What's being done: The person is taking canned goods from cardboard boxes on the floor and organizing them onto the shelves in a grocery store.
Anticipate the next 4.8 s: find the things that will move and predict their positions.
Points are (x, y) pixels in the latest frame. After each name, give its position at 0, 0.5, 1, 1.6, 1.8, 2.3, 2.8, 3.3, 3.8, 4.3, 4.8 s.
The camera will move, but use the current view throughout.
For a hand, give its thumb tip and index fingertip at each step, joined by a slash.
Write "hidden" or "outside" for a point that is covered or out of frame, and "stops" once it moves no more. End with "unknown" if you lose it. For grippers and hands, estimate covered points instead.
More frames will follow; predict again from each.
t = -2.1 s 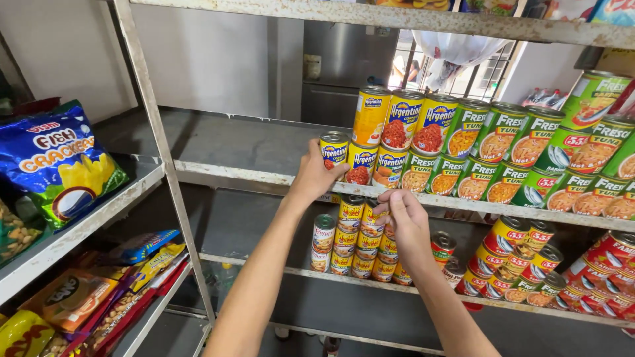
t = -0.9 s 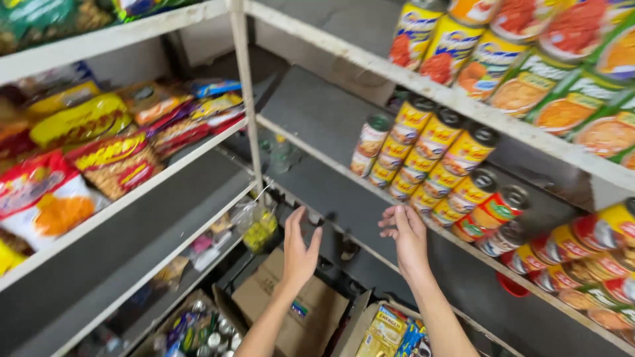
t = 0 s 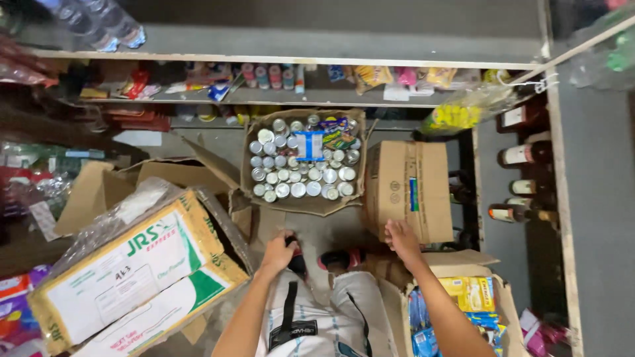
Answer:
tall Argentina corned beef can: hidden hidden hidden hidden hidden (290, 173) (290, 197) (286, 220) (319, 198) (418, 221) (561, 259)
yellow San Marino tuna can: hidden hidden hidden hidden hidden (308, 180) (323, 195) (335, 214) (369, 211) (460, 258) (591, 318)
left hand: (294, 242)/(292, 233) (294, 224)/(290, 216) (290, 185)/(286, 175) (291, 166)/(280, 158) (292, 168)/(281, 161) (292, 181)/(279, 172) (283, 200)/(278, 192) (267, 205)/(290, 208) (310, 171)/(334, 189) (424, 191)/(440, 211) (586, 229)/(596, 251)
right hand: (389, 223)/(385, 229) (326, 224)/(330, 226) (306, 177)/(305, 167) (291, 158)/(289, 145) (294, 161)/(290, 150) (315, 179)/(317, 169) (334, 180)/(322, 181) (349, 195)/(330, 201) (399, 198)/(371, 189) (502, 261)/(471, 237) outside/(603, 295)

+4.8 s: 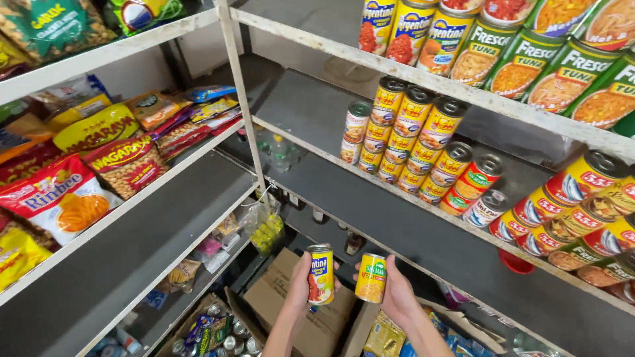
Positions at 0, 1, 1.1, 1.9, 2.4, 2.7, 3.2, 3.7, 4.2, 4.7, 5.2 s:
tall Argentina corned beef can: (319, 275) (340, 118) (343, 87) (356, 1) (361, 12) (361, 15) outside outside outside outside outside
yellow San Marino tuna can: (372, 278) (432, 131) (462, 90) (469, 34) (458, 69) (452, 77) (446, 84) (412, 76) (415, 84) (423, 87) (475, 57)
left hand: (305, 253)/(329, 251) (350, 121)/(347, 102) (358, 90)/(352, 64) outside outside (372, 1)/outside outside outside (412, 11)/outside (413, 7)/outside outside
right hand: (393, 256)/(364, 260) (421, 129)/(435, 102) (452, 90)/(473, 52) (463, 24)/outside (448, 65)/(467, 37) (444, 73)/(462, 44) (439, 82)/(457, 49) (403, 80)/(418, 44) (406, 83)/(422, 53) (413, 86)/(429, 58) (473, 54)/(502, 12)

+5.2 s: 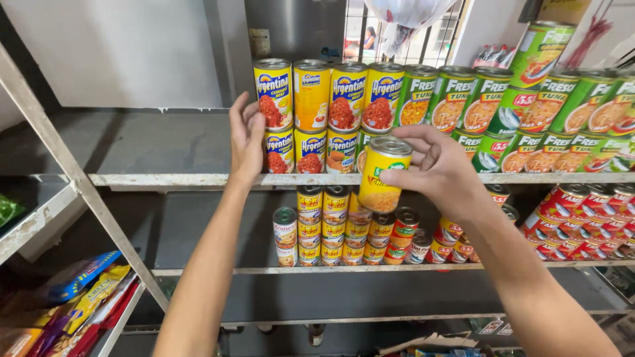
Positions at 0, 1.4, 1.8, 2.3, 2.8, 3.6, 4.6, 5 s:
yellow San Marino tuna can: (384, 175) (541, 61) (531, 65) (528, 62) (523, 60) (572, 73) hidden hidden
left hand: (264, 116)/(249, 94) (555, 83)/(526, 59) (546, 82)/(518, 64) (539, 77)/(504, 49) (531, 73)/(502, 52) (545, 96)/(532, 49) outside outside
right hand: (387, 178)/(389, 136) (601, 62)/(613, 48) (558, 94)/(601, 50) (548, 104)/(593, 60) (540, 104)/(582, 62) (587, 125)/outside outside outside

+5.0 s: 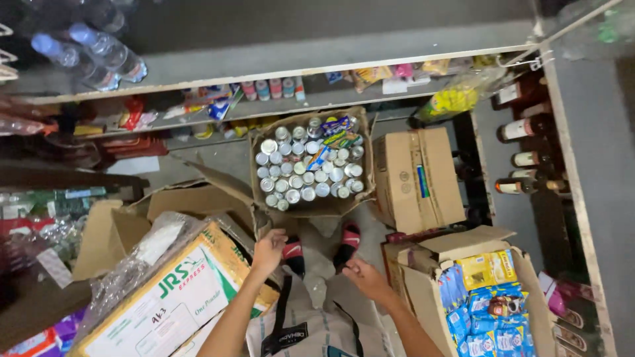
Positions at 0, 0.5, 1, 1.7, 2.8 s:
left hand: (281, 241)/(283, 231) (300, 217)/(300, 211) (291, 184)/(287, 175) (300, 175)/(288, 168) (292, 196)/(272, 190)
right hand: (344, 272)/(348, 267) (308, 222)/(310, 217) (308, 181)/(307, 172) (306, 174)/(299, 166) (341, 187)/(328, 184)

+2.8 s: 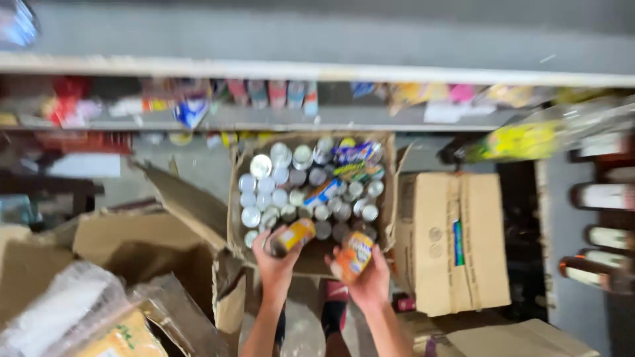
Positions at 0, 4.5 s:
orange-yellow Argentina meat can: (354, 254) outside
right hand: (375, 244)/(355, 234) outside

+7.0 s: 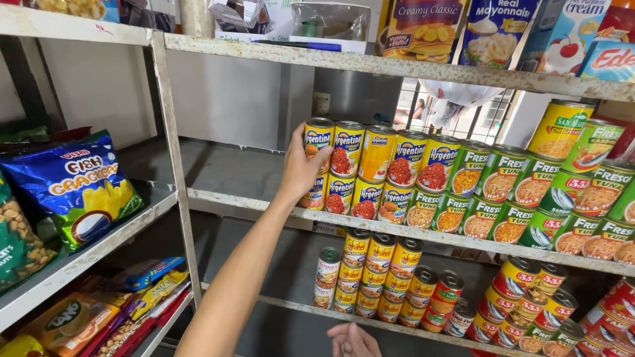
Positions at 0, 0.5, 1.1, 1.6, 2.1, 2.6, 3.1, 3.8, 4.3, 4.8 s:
left hand: (329, 148)/(307, 122) (336, 165)/(315, 141) (335, 173)/(319, 150) (318, 204)/(284, 178) outside outside outside outside outside outside
right hand: (355, 323)/(333, 333) (354, 329)/(331, 339) (363, 281)/(337, 291) (360, 285)/(333, 294) outside outside outside outside outside outside

